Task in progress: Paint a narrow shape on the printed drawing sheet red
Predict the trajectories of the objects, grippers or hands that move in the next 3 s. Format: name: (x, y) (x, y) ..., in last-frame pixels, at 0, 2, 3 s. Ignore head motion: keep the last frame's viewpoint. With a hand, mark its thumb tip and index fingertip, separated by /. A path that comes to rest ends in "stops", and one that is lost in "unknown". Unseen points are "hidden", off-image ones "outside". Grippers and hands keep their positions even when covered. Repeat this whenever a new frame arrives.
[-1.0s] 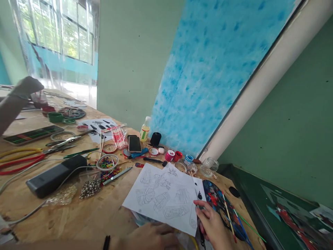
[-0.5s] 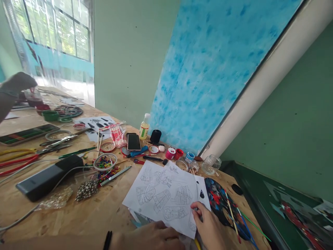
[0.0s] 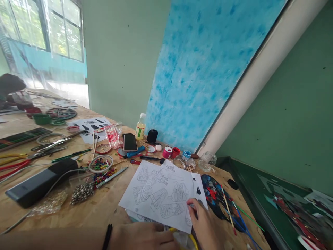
printed drawing sheet with car outlines: (158, 194) (155, 214) (155, 214)
right hand: (192, 208)/(185, 207) (216, 217)/(211, 217) (240, 223)/(241, 228)

